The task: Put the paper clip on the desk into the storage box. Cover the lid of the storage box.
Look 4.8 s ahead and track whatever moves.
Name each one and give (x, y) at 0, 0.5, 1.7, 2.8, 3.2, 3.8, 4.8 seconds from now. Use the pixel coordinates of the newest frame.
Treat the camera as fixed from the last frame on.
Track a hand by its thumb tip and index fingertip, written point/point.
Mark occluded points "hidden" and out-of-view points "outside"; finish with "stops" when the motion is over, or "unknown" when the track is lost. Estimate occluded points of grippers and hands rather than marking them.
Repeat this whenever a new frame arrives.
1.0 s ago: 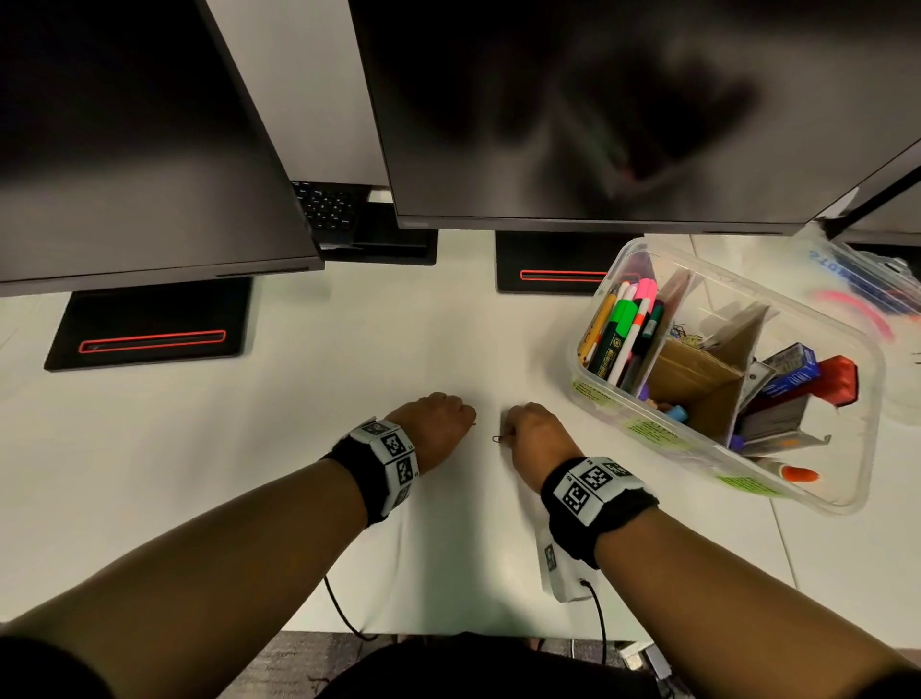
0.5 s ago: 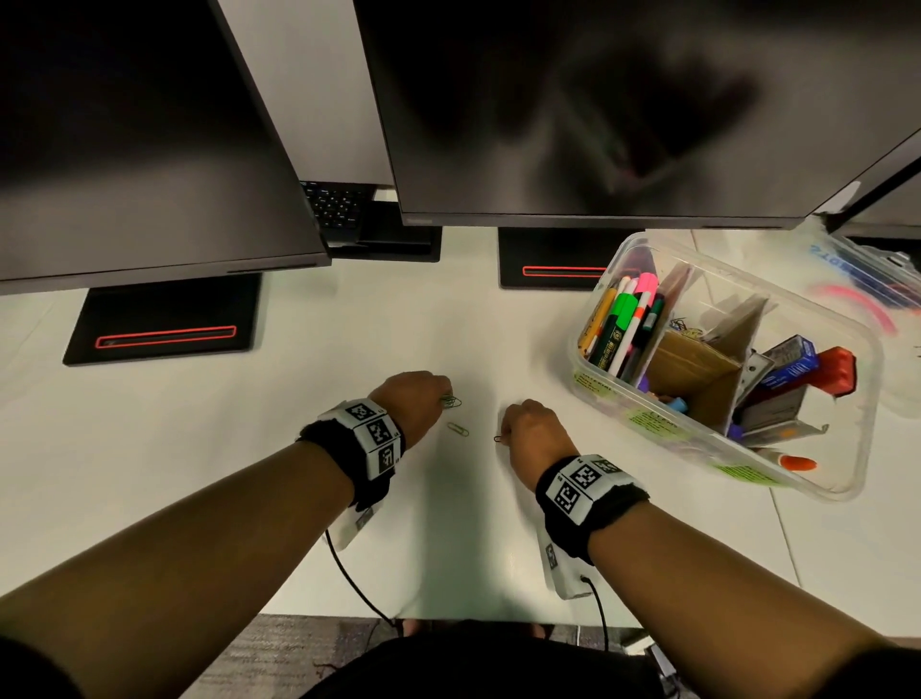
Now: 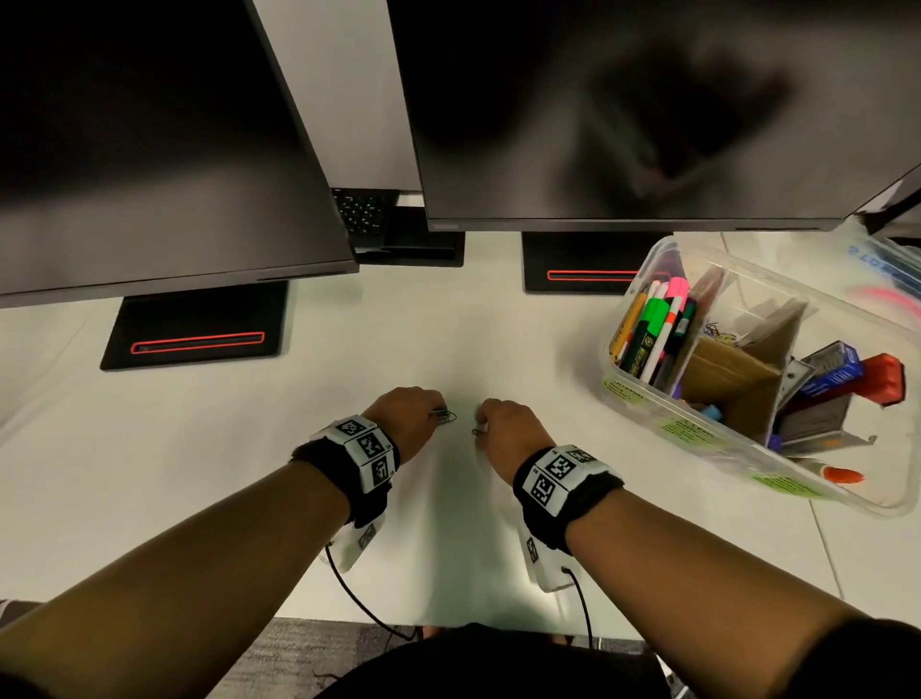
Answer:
small bunch of paper clips: (445, 417) (494, 366) hidden hidden hidden hidden hidden
metal paper clip: (478, 431) (513, 424) hidden hidden hidden hidden hidden
clear storage box of stationery: (760, 375) (760, 375) (747, 373) (682, 359) (651, 368) (670, 375) (666, 379)
clear lid with pink handle: (872, 295) (872, 295) (872, 295) (882, 351) (867, 366) (812, 229) (643, 341)
left hand: (438, 405)/(440, 406) (488, 361)/(493, 358) (693, 315)/(704, 304) (559, 382)/(557, 294) (526, 390)/(527, 303) (551, 344)/(542, 281) (525, 311)/(535, 327)
right hand: (484, 423)/(483, 417) (526, 418)/(519, 412) (858, 307)/(835, 298) (889, 420)/(873, 398) (891, 424)/(863, 391) outside (812, 359)/(798, 314)

